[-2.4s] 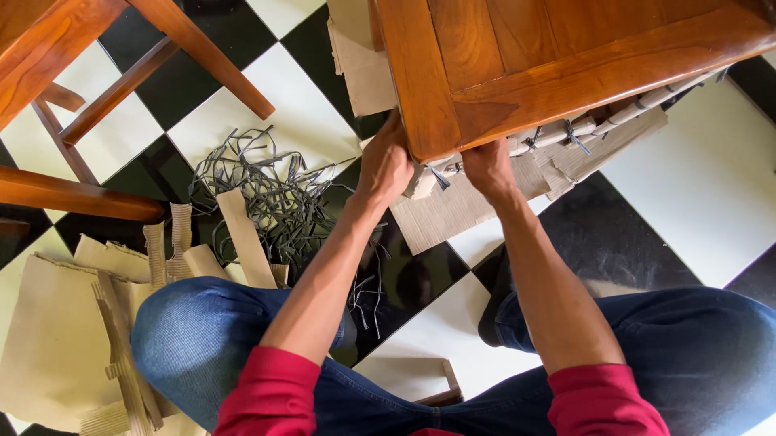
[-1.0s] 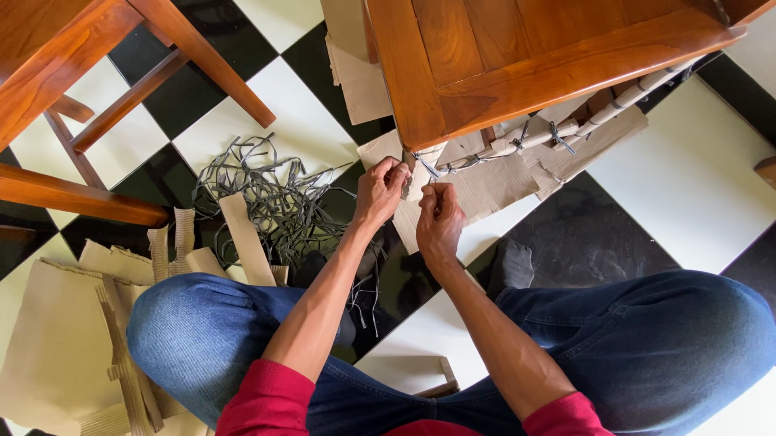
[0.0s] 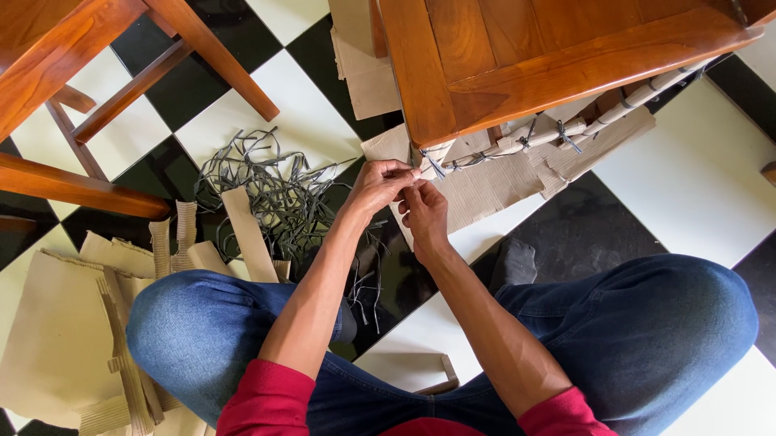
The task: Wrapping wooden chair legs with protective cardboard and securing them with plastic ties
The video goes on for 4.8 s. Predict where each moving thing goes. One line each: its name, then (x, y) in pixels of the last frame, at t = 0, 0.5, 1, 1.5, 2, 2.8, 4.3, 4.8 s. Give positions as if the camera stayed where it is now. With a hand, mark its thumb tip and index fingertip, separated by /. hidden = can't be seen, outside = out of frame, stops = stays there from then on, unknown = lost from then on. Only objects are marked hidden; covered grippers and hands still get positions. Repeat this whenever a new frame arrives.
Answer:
left hand: (420, 174)/(418, 172) (421, 169)/(418, 171) (423, 168)/(422, 170) (421, 178)/(421, 172) (418, 167)/(413, 170) (417, 169)/(414, 179) (404, 164)/(398, 172) (399, 155)/(397, 163)
right hand: (407, 181)/(402, 190) (425, 174)/(420, 178) (427, 174)/(419, 182) (426, 171)/(422, 181) (430, 176)/(423, 180) (419, 171)/(420, 176) (421, 172)/(420, 174) (444, 170)/(437, 175)

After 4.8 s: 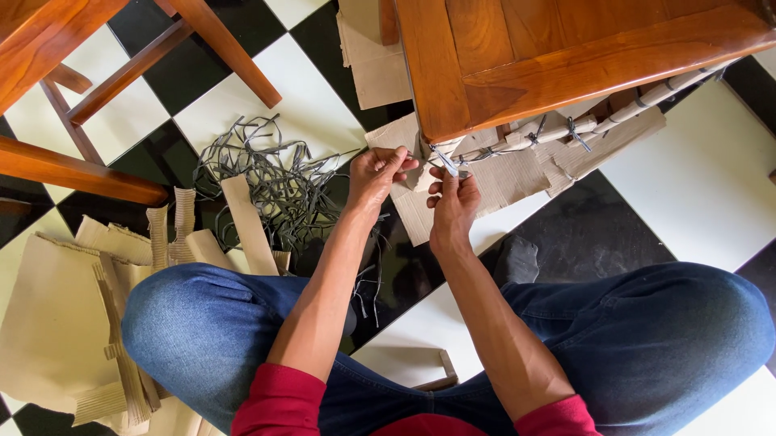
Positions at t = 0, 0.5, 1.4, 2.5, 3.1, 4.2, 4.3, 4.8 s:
left hand: (407, 149)/(404, 157) (401, 144)/(399, 151) (403, 139)/(398, 146) (430, 164)/(429, 164) stops
right hand: (453, 165)/(445, 170) (460, 158)/(458, 163) (446, 169)/(441, 168) (427, 172)/(424, 179) (429, 172)/(429, 179) (440, 162)/(437, 169) stops

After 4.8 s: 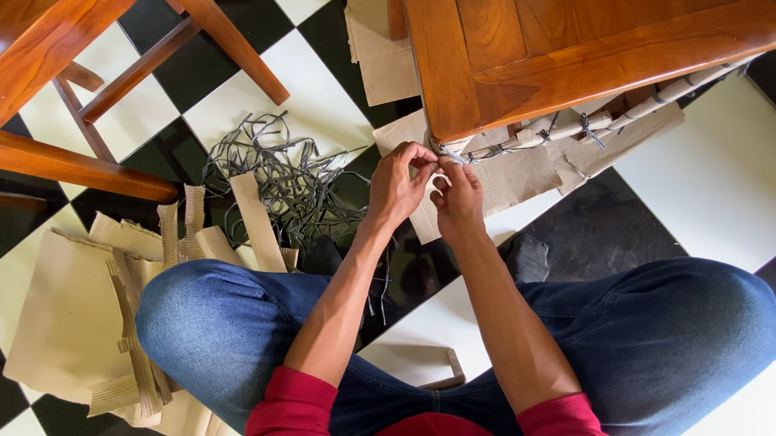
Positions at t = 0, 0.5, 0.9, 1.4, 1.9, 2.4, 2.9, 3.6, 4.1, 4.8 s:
dark plastic tie: (438, 159) (436, 157) (436, 158) (436, 159) (437, 159) (438, 159) (438, 157) (436, 159) (450, 147) (450, 147)
left hand: (437, 167)/(435, 161) (431, 162)/(428, 159) (431, 164)/(428, 162) (430, 163)/(428, 162) (430, 165)/(428, 162) (431, 165)/(429, 164) (430, 160)/(429, 158) (424, 154)/(424, 155) (378, 196)/(371, 186) (398, 239)/(395, 235)
right hand: (443, 159)/(446, 162) (450, 156)/(441, 167) (447, 155)/(444, 167) (446, 156)/(445, 167) (449, 156)/(448, 166) (445, 155)/(446, 167) (451, 160)/(453, 168) (459, 165)/(459, 168) (450, 238)/(448, 236) (442, 242)/(439, 242)

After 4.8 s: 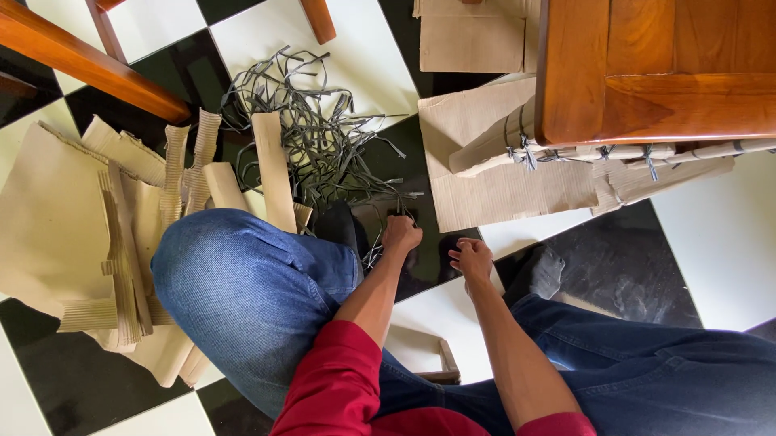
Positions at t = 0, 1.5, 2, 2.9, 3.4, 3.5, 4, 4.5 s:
dark plastic tie: (401, 210) (561, 209) (540, 186) (501, 142) (504, 180) stops
left hand: (414, 229)/(410, 224) (530, 164)/(515, 123) (488, 130)/(516, 91) (489, 139)/(489, 140) (492, 176)/(487, 181) (491, 179)/(486, 182) stops
right hand: (464, 245)/(460, 243) (571, 142)/(559, 142) (561, 135)/(550, 140) (550, 158)/(545, 159) (505, 198)/(497, 201) (498, 201)/(489, 204) (489, 201)/(476, 206) (478, 205)/(467, 202)

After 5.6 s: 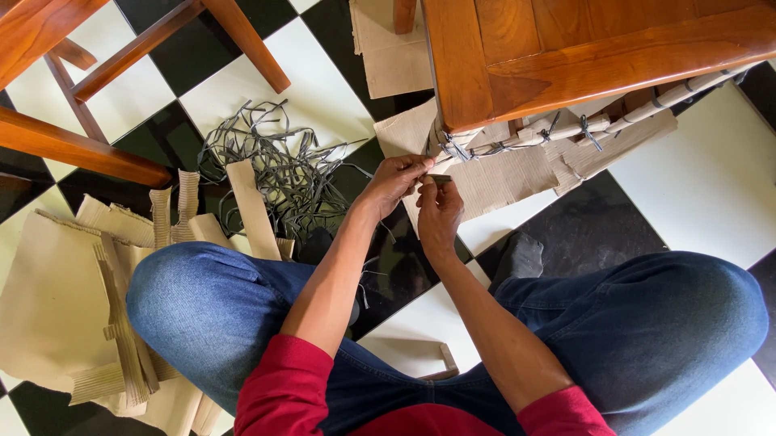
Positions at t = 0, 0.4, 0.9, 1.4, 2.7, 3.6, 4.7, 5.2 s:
left hand: (432, 164)/(434, 164) (432, 168)/(433, 166) (432, 164)/(428, 174) (431, 167)/(427, 178) (410, 150)/(405, 154) (412, 149)/(405, 153) (435, 162)/(434, 161) (433, 164)/(433, 166)
right hand: (430, 178)/(422, 184) (443, 172)/(435, 177) (438, 177)/(430, 178) (436, 166)/(429, 176) (469, 170)/(468, 179) (453, 166)/(443, 172) (441, 174)/(433, 176) (435, 174)/(432, 180)

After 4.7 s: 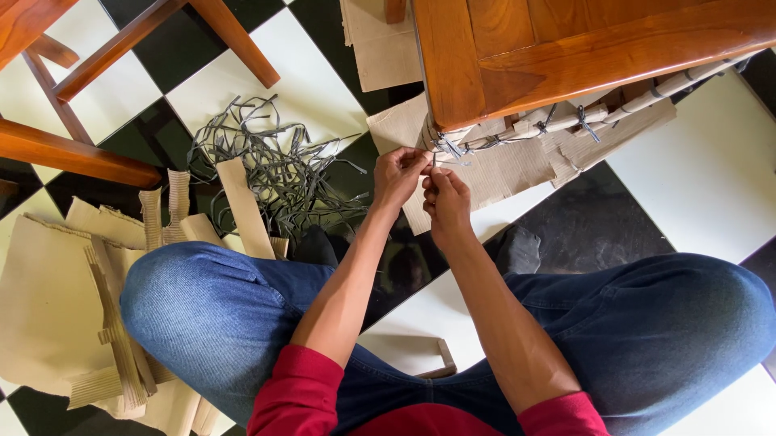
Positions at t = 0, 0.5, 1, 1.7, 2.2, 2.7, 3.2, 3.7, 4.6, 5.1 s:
dark plastic tie: (434, 161) (438, 167) (436, 164) (435, 161) (436, 158) (440, 157) (434, 158) (440, 143) stops
left hand: (430, 157)/(429, 155) (429, 159)/(428, 161) (431, 164)/(429, 164) (431, 165)/(429, 158) (434, 165)/(434, 160) (423, 156)/(422, 156) (418, 155)/(418, 152) (376, 220)/(367, 214) (369, 196)/(352, 187) (373, 199)/(363, 189)
right hand: (436, 169)/(428, 172) (431, 169)/(428, 175) (440, 163)/(438, 167) (443, 160)/(437, 166) (441, 159)/(436, 169) (448, 159)/(445, 165) (454, 160)/(447, 164) (442, 234)/(439, 234) (433, 228)/(431, 229) (433, 231)/(431, 231)

